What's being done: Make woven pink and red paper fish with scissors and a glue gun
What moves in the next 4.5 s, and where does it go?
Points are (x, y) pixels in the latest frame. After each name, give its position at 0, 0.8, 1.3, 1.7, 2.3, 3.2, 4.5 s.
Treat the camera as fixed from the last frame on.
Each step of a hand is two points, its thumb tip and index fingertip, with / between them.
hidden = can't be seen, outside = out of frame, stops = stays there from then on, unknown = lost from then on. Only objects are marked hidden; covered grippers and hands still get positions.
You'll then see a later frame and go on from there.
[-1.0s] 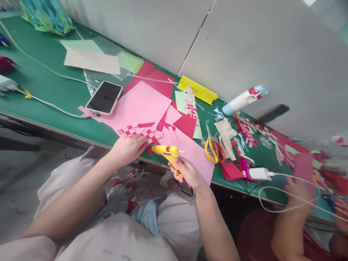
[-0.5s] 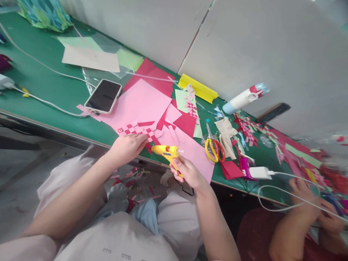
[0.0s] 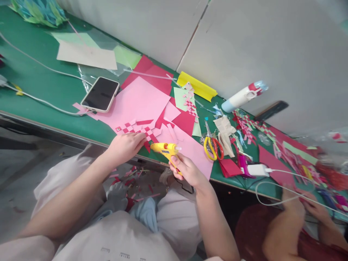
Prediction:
yellow hot glue gun: (168, 150) (166, 150) (169, 151) (173, 151) (179, 155) (189, 158) (201, 148)
left hand: (144, 140)/(142, 139) (143, 140)/(142, 140) (144, 140)/(142, 141) (146, 144)/(145, 146) (146, 150)/(146, 148) (144, 150)/(145, 147) (135, 149)/(147, 146)
right hand: (171, 154)/(171, 163) (169, 154)/(170, 163) (172, 156)/(167, 162) (177, 156)/(171, 163) (183, 160)/(177, 166) (193, 164)/(184, 169) (198, 154)/(199, 156)

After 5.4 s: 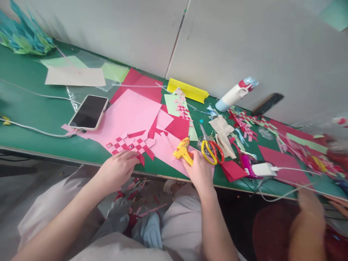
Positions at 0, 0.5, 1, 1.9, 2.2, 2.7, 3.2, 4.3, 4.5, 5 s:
yellow hot glue gun: (183, 150) (183, 150) (183, 150) (183, 150) (183, 151) (180, 148) (175, 148) (170, 146) (169, 148) (170, 150)
left hand: (131, 162)/(139, 164) (132, 158)/(139, 160) (150, 145)/(147, 144) (147, 141)/(147, 142) (115, 129)/(117, 128) (122, 136)/(123, 132) (120, 139)/(121, 135) (101, 137)/(106, 136) (113, 141)/(118, 138) (118, 140)/(122, 135)
right hand: (184, 159)/(189, 155) (184, 158)/(190, 154) (184, 159)/(190, 154) (183, 160)/(190, 155) (183, 159)/(190, 154) (179, 157)/(187, 153) (175, 157)/(181, 152) (169, 156)/(177, 152) (168, 157)/(176, 153) (168, 160)/(176, 154)

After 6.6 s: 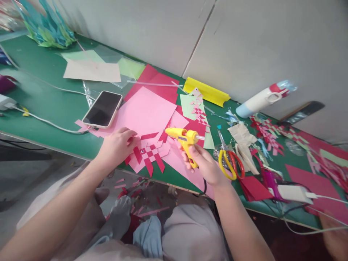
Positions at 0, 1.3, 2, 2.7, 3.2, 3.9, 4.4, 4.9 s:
yellow hot glue gun: (184, 138) (157, 136) (155, 136) (153, 136) stops
right hand: (188, 146)/(184, 154) (161, 138)/(162, 151) (160, 139)/(162, 153) (158, 140)/(161, 153) (159, 141)/(159, 152) (160, 140)/(162, 154) (159, 142)/(159, 154) (157, 142)/(157, 153)

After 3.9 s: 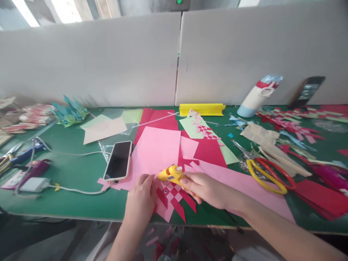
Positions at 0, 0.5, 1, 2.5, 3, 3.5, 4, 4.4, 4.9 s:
yellow hot glue gun: (173, 175) (172, 176) (172, 176) (173, 173) (181, 166) (207, 160) (211, 169) stops
left hand: (151, 181)/(155, 176) (151, 181)/(155, 176) (151, 180)/(155, 176) (152, 182)/(154, 175) (153, 181)/(152, 171) (154, 184)/(159, 184) (155, 185)/(159, 181) (155, 185)/(159, 181) (153, 183)/(157, 176)
right hand: (180, 177)/(187, 190) (179, 178)/(184, 191) (178, 180)/(182, 191) (180, 176)/(188, 190) (187, 168)/(188, 181) (214, 168)/(216, 173) (220, 178)/(225, 175) (218, 179)/(226, 176) (220, 182)/(223, 175)

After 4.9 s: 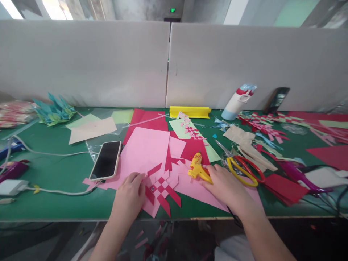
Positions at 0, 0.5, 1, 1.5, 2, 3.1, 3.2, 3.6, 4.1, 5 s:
left hand: (140, 181)/(145, 175) (142, 182)/(147, 179) (141, 183)/(146, 178) (140, 181)/(145, 176) (142, 180)/(145, 177) (145, 178)/(145, 179) (145, 179)/(146, 179) (146, 180)/(147, 175) (167, 177)/(165, 177) (169, 174)/(165, 174)

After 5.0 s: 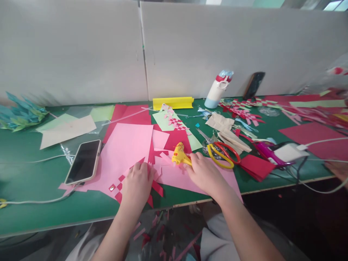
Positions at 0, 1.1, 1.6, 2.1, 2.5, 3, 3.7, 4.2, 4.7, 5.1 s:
yellow hot glue gun: (179, 155) (179, 154) (177, 156) (162, 162) (161, 166) stops
left hand: (150, 168)/(147, 168) (146, 172)/(146, 168) (149, 173)/(149, 164) (164, 185)/(158, 167) (162, 191)/(157, 174) (161, 189)/(155, 175) (160, 189)/(156, 174) (160, 189)/(157, 176) stops
right hand: (188, 164)/(189, 162) (183, 153)/(178, 166) (190, 150)/(174, 164) (167, 175)/(164, 164) (168, 183)/(164, 166) (165, 182)/(163, 166) (162, 180)/(163, 167) stops

